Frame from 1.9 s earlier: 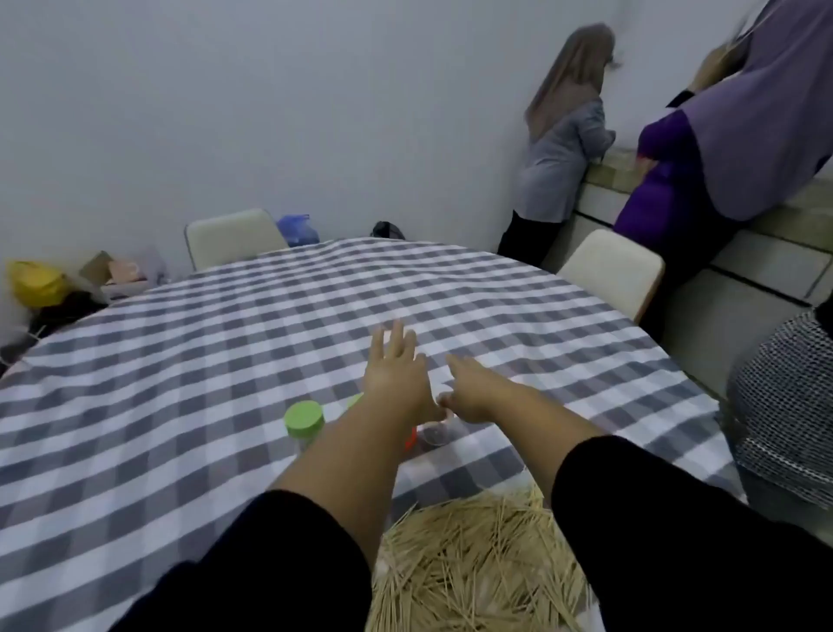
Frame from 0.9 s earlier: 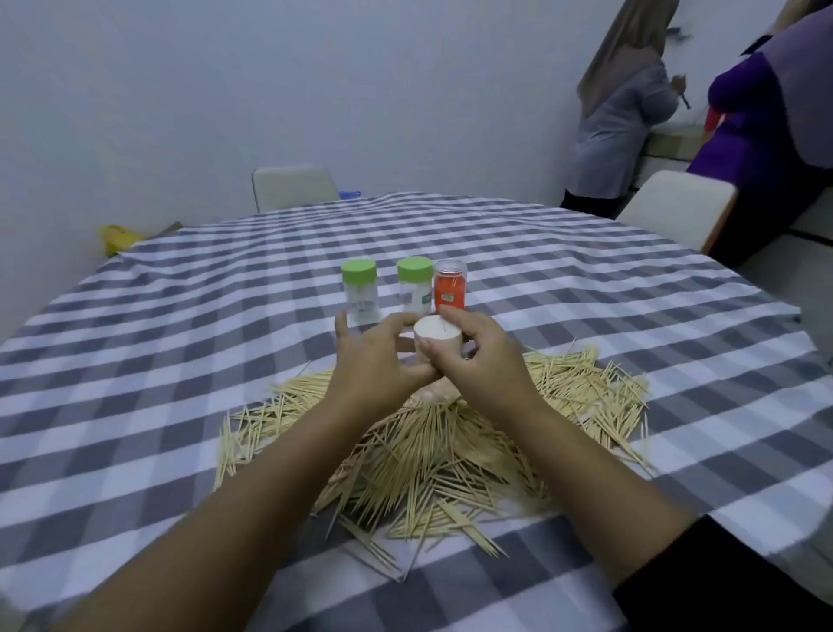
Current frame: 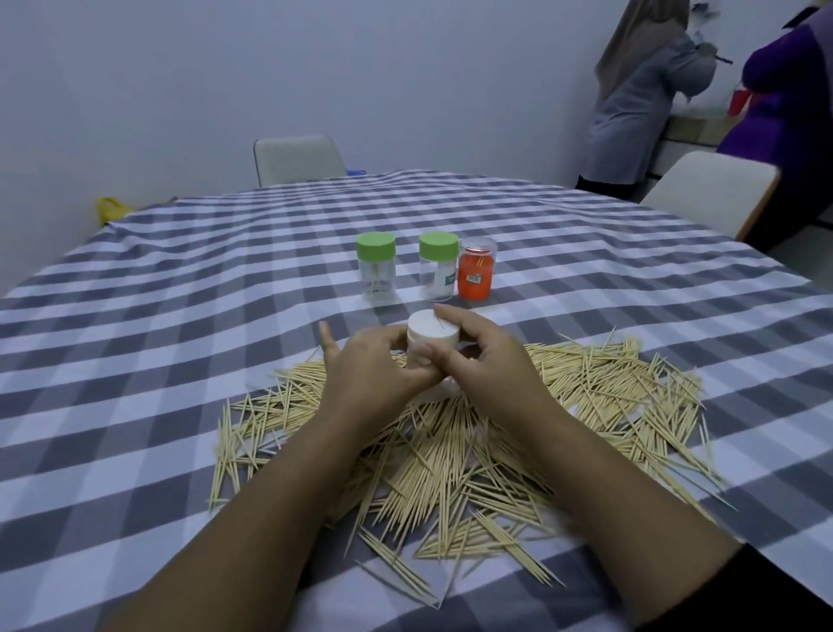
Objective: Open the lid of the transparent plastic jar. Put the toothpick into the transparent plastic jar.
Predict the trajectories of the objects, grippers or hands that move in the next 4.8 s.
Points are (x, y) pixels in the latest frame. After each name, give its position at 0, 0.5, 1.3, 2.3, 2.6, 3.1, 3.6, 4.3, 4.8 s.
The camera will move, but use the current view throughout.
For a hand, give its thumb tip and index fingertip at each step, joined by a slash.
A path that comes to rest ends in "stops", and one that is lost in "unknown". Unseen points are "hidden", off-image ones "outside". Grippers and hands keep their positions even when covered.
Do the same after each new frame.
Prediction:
transparent plastic jar: (436, 373) (445, 379) (443, 368) (449, 351) (451, 353) stops
white jar lid: (432, 330) (450, 330) (447, 328) (512, 292) stops
bunch of toothpicks: hidden hidden hidden hidden hidden hidden hidden (501, 308) (499, 272)
left hand: (446, 344)/(429, 336) (457, 366)/(443, 351) (452, 379)/(443, 366) (476, 366)/(444, 320) (475, 369)/(439, 320) (470, 370)/(413, 317) (401, 361)/(401, 333) (375, 356)/(387, 350) (370, 309)/(373, 306)
right hand: (419, 342)/(432, 300) (417, 335)/(436, 307) (414, 343)/(440, 280) (500, 292)/(517, 292) (528, 290)/(540, 269) (504, 354)/(479, 326) (497, 355)/(476, 352) (510, 313)/(496, 320) (487, 279)/(472, 275)

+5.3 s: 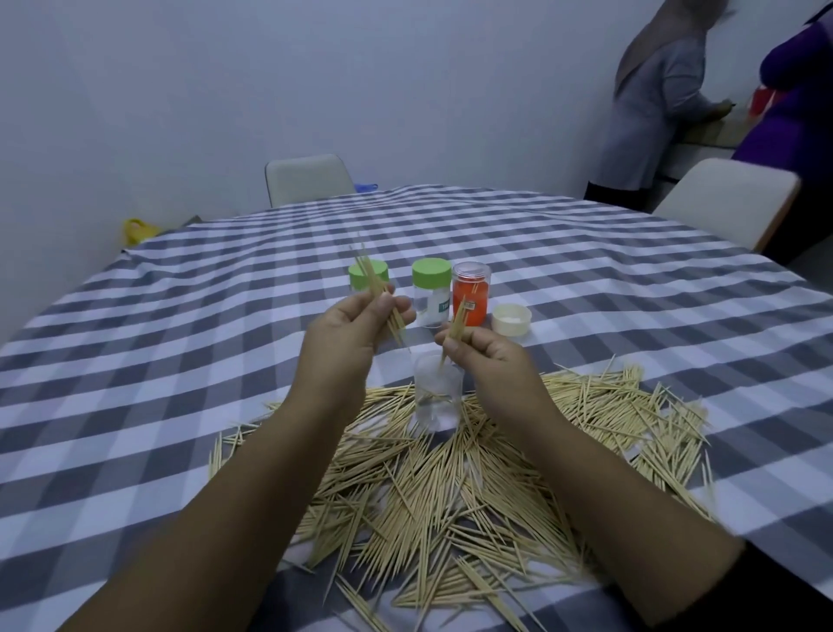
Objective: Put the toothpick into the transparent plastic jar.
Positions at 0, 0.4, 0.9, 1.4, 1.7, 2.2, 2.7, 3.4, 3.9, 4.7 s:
bunch of toothpicks: (381, 297) (412, 327) hidden hidden hidden hidden hidden hidden hidden hidden
bunch of toothpicks: hidden hidden hidden hidden hidden (484, 335) (481, 328) (454, 343) hidden hidden
bunch of toothpicks: hidden hidden hidden hidden hidden (346, 328) (359, 317) (415, 344) hidden hidden
left hand: (387, 297)/(398, 291) (423, 337)/(431, 329) (383, 335)/(396, 335) (368, 381)/(378, 368) (362, 393)/(382, 376) (344, 330)/(355, 332) (360, 304)/(363, 290) (417, 335)/(422, 326) (423, 345)/(421, 330) (373, 403)/(389, 362)
right hand: (445, 338)/(432, 333) (446, 346)/(431, 335) (490, 360)/(466, 343) (487, 392)/(465, 379) (485, 386)/(471, 381) (489, 336)/(477, 341) (477, 323)/(463, 320) (454, 332)/(442, 327) (447, 342)/(438, 319) (494, 403)/(454, 367)

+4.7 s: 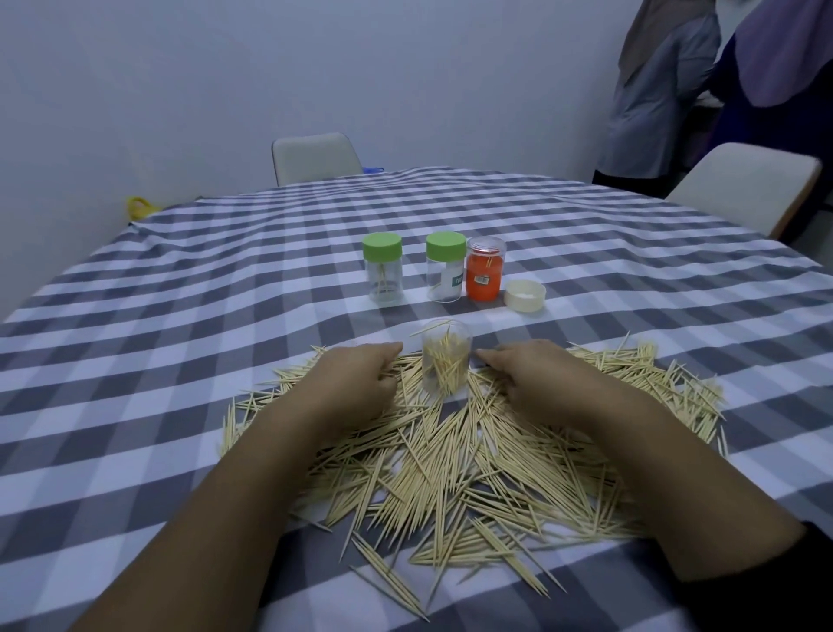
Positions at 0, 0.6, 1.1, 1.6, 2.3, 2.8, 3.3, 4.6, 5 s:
bunch of toothpicks: hidden hidden (505, 304) (504, 283) (473, 296) hidden hidden hidden hidden
bunch of toothpicks: hidden hidden (378, 310) (388, 274) (433, 311) hidden hidden hidden hidden
bunch of toothpicks: hidden hidden hidden hidden hidden hidden hidden (508, 302) (517, 284)
bunch of toothpicks: hidden hidden hidden hidden hidden hidden hidden (370, 296) (364, 276)
left hand: (386, 372)/(402, 334) (380, 362)/(396, 354) (375, 309)/(378, 296) (390, 270)/(393, 253) (445, 307)/(449, 291) (420, 352)/(414, 311) (400, 364)/(402, 335) (370, 296)/(369, 276) (359, 269)/(357, 249)
right hand: (508, 375)/(467, 340) (511, 368)/(494, 365) (506, 311)/(494, 311) (505, 274)/(491, 267) (472, 288)/(462, 281) (487, 293)/(470, 277) (509, 376)/(476, 332) (507, 303)/(494, 305) (514, 278)/(503, 275)

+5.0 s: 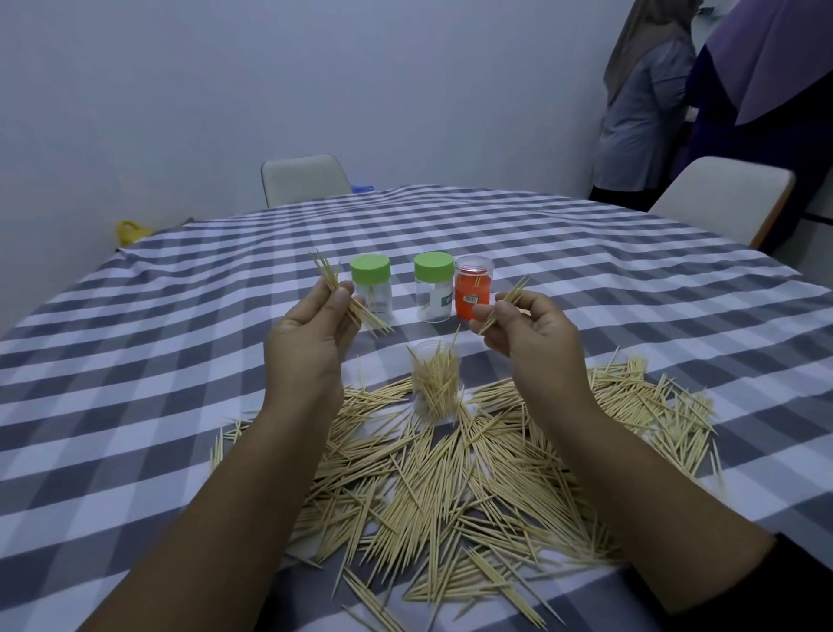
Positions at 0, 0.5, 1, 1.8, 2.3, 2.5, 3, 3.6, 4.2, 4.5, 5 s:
bunch of toothpicks: (504, 305) (480, 319) (451, 344) hidden hidden hidden hidden hidden hidden hidden hidden
bunch of toothpicks: (351, 301) (404, 315) (424, 339) hidden hidden hidden hidden hidden hidden hidden hidden
bunch of toothpicks: hidden hidden hidden hidden hidden hidden hidden hidden hidden (393, 360) (360, 325)
left hand: (346, 295)/(344, 275) (399, 306)/(399, 291) (428, 334)/(429, 321) (409, 359)/(420, 347) (372, 332)/(409, 328) (382, 342)/(418, 340) (417, 347)/(427, 303) (386, 408)/(391, 359) (374, 382)/(385, 384) (364, 377)/(379, 362) (352, 332)/(366, 331)
right hand: (501, 299)/(490, 297) (478, 313)/(466, 312) (457, 326)/(453, 309) (440, 341)/(434, 318) (481, 306)/(471, 291) (500, 295)/(477, 296) (479, 333)/(466, 324) (516, 404)/(468, 362) (499, 382)/(486, 374) (491, 346)/(486, 350) (497, 320)/(483, 324)

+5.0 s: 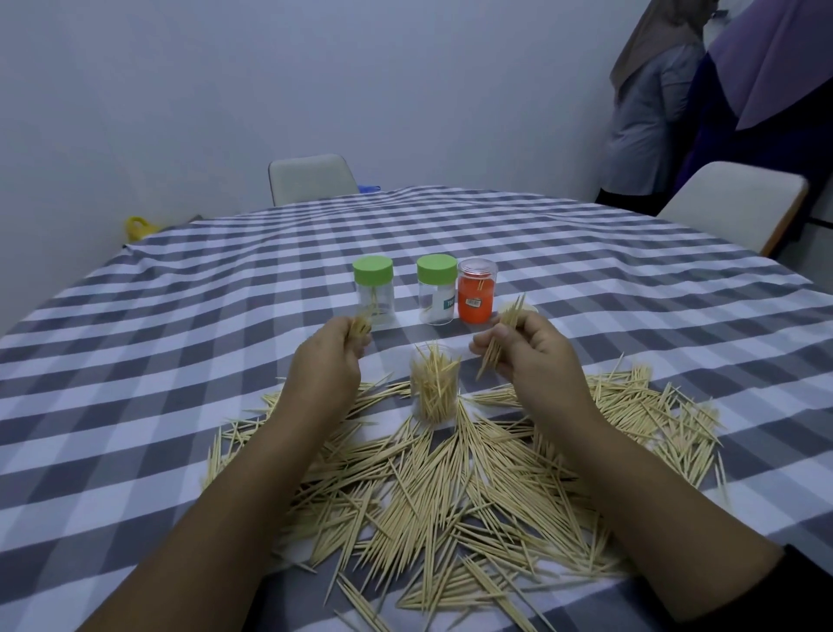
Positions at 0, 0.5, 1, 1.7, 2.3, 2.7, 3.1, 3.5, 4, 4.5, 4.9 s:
bunch of toothpicks: (501, 335) (495, 303) (471, 319) hidden hidden hidden hidden hidden hidden hidden hidden
bunch of toothpicks: (361, 327) (355, 300) (404, 328) hidden hidden hidden hidden hidden hidden hidden hidden
bunch of toothpicks: hidden hidden hidden hidden hidden hidden (497, 386) (500, 347) (493, 301) (459, 319) (447, 336)
left hand: (352, 333)/(367, 333) (367, 302)/(371, 288) (421, 324)/(428, 322) (432, 363)/(443, 330) (450, 406)/(438, 368) stops
right hand: (499, 324)/(485, 328) (492, 295)/(478, 293) (470, 311)/(454, 314) (440, 329)/(439, 298) (485, 321)/(463, 311) (525, 411)/(495, 381) (515, 390)/(502, 385) (492, 345)/(486, 355) (489, 290)/(475, 288) (452, 304)/(442, 301) (441, 321)/(426, 321)

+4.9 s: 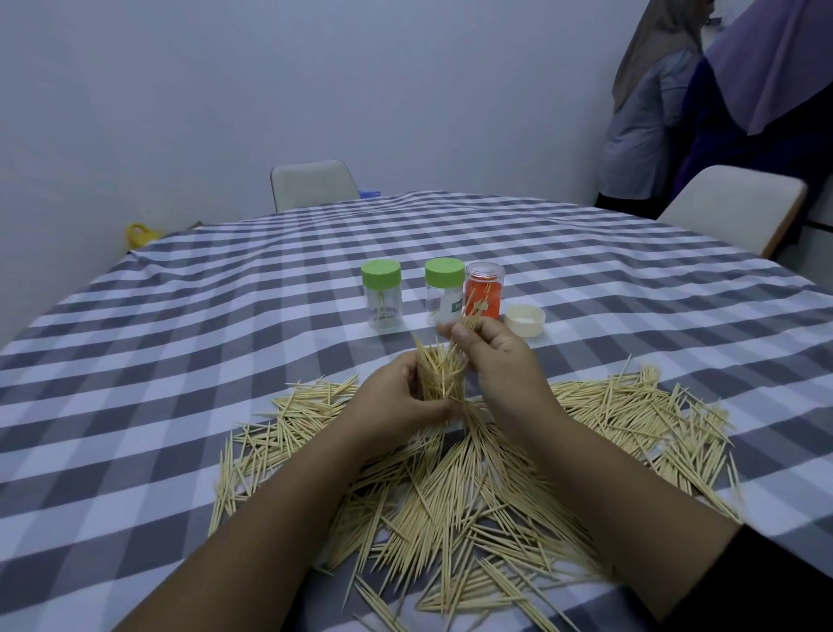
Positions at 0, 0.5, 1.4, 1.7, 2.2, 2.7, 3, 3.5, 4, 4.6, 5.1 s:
bunch of toothpicks: hidden hidden hidden hidden hidden hidden hidden (499, 360) (504, 367) (505, 309) (472, 333)
bunch of toothpicks: hidden hidden hidden hidden hidden hidden hidden hidden hidden (378, 311) (410, 327)
left hand: (462, 411)/(449, 373) (466, 412)/(449, 371) (472, 414)/(454, 355) (470, 415)/(436, 309) (393, 366)/(401, 333) (412, 402)/(415, 389) (450, 410)/(429, 392) (409, 400)/(404, 397) (396, 394)/(404, 381) (383, 308)/(378, 287) (416, 322)/(417, 308)
right hand: (452, 324)/(437, 324) (430, 335)/(430, 304) (435, 358)/(425, 330) (474, 346)/(451, 317) (511, 394)/(486, 380) (493, 422)/(488, 410) (510, 406)/(511, 412) (497, 361)/(495, 378) (497, 349)/(484, 338) (503, 300)/(492, 290) (460, 330)/(454, 323)

